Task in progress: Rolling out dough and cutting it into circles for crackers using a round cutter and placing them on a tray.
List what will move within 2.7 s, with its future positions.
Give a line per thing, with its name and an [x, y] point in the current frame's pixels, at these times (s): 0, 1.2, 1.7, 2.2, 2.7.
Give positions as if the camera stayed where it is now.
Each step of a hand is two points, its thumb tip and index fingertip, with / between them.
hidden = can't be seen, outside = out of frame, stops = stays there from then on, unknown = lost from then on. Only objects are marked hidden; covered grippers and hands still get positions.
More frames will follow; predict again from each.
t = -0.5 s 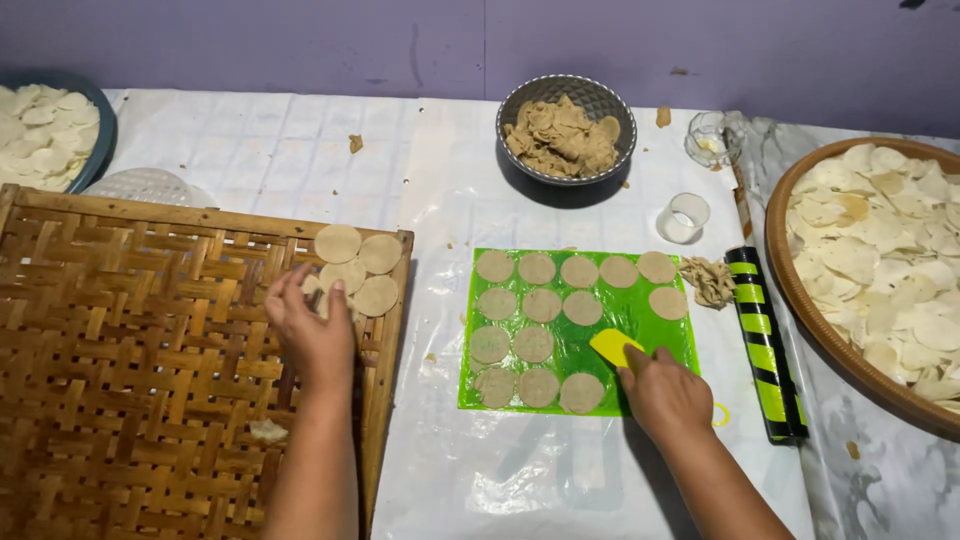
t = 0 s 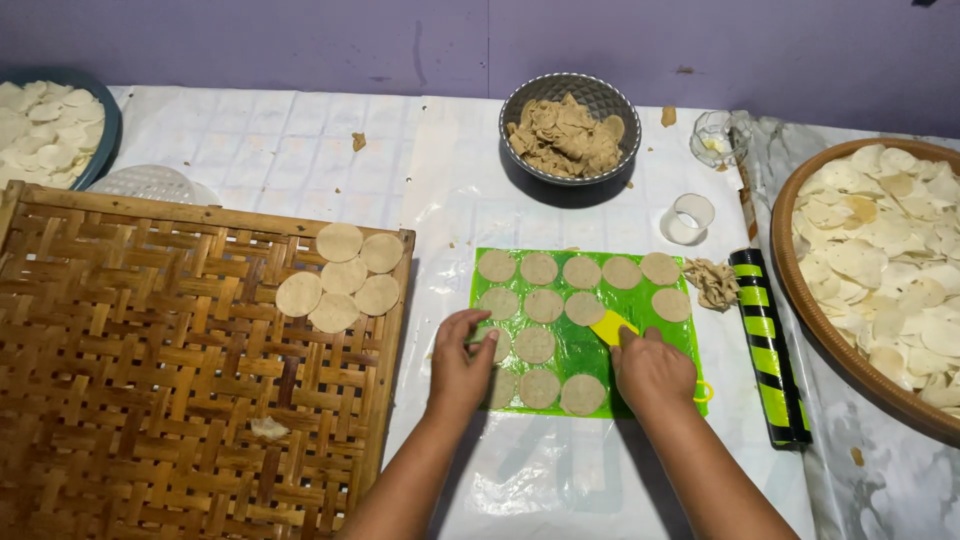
yellow plastic spatula: [615, 330] [548, 350] [578, 353] [629, 389] [623, 409]
round dough circle: [583, 307] [286, 261] [301, 253] [294, 255] [294, 255]
left hand: [493, 334]/[488, 314] [296, 269]/[282, 243] [279, 248]/[265, 224] [339, 277]/[333, 250] [520, 384]/[523, 359]
right hand: [615, 352]/[624, 337] [556, 381]/[561, 347] [583, 383]/[592, 352] [637, 417]/[645, 387] [635, 439]/[633, 407]

